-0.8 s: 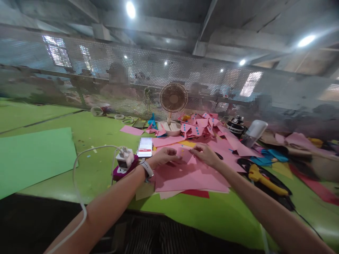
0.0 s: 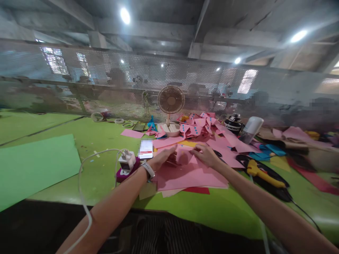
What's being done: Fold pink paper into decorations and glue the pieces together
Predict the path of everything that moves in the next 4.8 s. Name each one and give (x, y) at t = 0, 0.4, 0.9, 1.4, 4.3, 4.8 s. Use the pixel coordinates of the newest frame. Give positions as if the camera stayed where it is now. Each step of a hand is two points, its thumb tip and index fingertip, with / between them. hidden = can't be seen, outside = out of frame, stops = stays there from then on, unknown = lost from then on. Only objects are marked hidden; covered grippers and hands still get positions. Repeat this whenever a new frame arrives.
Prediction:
left hand: (179, 148)/(180, 157) (181, 154)/(178, 156) (180, 153)/(177, 154) (181, 154)/(177, 157) stops
right hand: (190, 150)/(193, 155) (220, 156)/(216, 152) (262, 176)/(260, 169) (261, 175)/(259, 165) unknown

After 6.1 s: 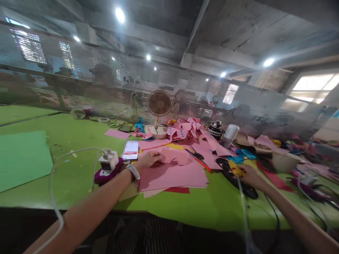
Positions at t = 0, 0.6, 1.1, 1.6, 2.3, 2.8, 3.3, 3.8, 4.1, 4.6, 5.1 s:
folded pink paper piece: (171, 156) (170, 159) (169, 160) (169, 159) (168, 159) (167, 156) (165, 158) stops
left hand: (166, 157)/(163, 159) (167, 159)/(163, 164) (167, 161)/(162, 165) (167, 160)/(163, 165) (167, 161)/(163, 165) (164, 157)/(160, 161) (164, 157)/(162, 160) (160, 154)/(158, 155) (159, 151)/(159, 156) (163, 152)/(163, 158) (161, 159)/(163, 160)
right hand: (235, 175)/(237, 172) (188, 148)/(186, 149) (160, 149)/(160, 148) (160, 149)/(159, 148) (161, 148)/(160, 149) (169, 147)/(170, 149) (166, 155)/(167, 157) (166, 154)/(166, 156) (166, 153)/(166, 155) (166, 155)/(166, 157) (166, 157)/(166, 158)

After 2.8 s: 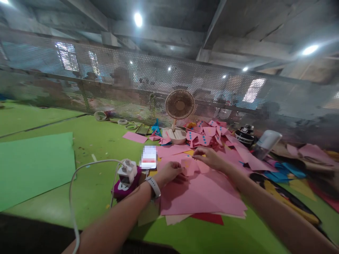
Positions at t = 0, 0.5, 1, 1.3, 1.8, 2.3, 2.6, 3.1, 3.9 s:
left hand: (188, 168)/(183, 171) (188, 168)/(184, 171) (182, 164)/(180, 164) (182, 161)/(182, 166) (187, 163)/(187, 170) (185, 170)/(186, 172) (187, 170)/(186, 172) (186, 169)/(186, 172) (190, 167)/(188, 172)
right hand: (194, 156)/(194, 158) (190, 165)/(190, 167) (190, 164)/(190, 166) (189, 164)/(189, 166) (189, 166)/(190, 168) (191, 169)/(189, 169) (192, 168)/(189, 169) stops

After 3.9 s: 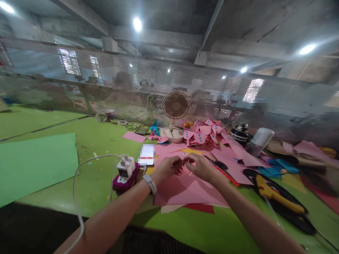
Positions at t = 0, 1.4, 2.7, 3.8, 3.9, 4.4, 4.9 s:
folded pink paper piece: (184, 161) (183, 163) (184, 163) (179, 169) (180, 169) (180, 167) (182, 167)
left hand: (184, 162)/(182, 167) (183, 162)/(183, 166) (183, 162)/(183, 165) (179, 167)/(176, 171) (179, 167)/(176, 172) (179, 164)/(173, 169) (185, 169)/(183, 174)
right hand: (187, 163)/(184, 163) (186, 162)/(183, 163) (187, 161)/(187, 164) (184, 177)/(184, 177) (183, 176)/(184, 178) (184, 171)/(184, 174) (184, 168)/(184, 170)

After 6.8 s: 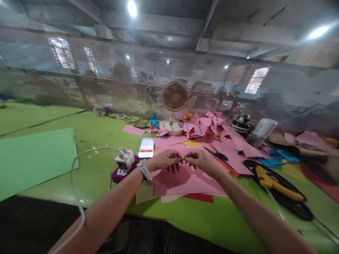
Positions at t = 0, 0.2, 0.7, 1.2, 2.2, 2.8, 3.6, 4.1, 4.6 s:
left hand: (186, 160)/(182, 163) (186, 160)/(182, 163) (183, 159)/(177, 165) (178, 159)/(176, 160) (184, 156)/(181, 155) stops

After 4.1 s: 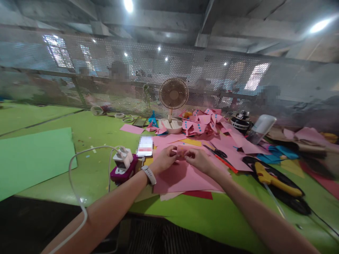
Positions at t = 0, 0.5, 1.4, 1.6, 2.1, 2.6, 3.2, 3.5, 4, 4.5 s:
folded pink paper piece: (181, 152) (182, 151) (181, 151) (181, 151) (182, 149) (183, 146) stops
left hand: (184, 155)/(181, 152) (184, 156)/(180, 153) (184, 157)/(177, 155) (185, 156)/(177, 155) (184, 153)/(180, 153) (181, 150)/(177, 145) (183, 152)/(179, 145) (183, 152)/(179, 145) (182, 150)/(175, 145) (178, 144)/(176, 142)
right hand: (187, 157)/(188, 162) (187, 157)/(189, 162) (187, 157)/(187, 162) (186, 157)/(187, 161) (187, 154)/(188, 157) (186, 149)/(186, 155) (184, 151)/(185, 157) (185, 150)/(186, 156) (185, 151)/(184, 158) (189, 147)/(188, 156)

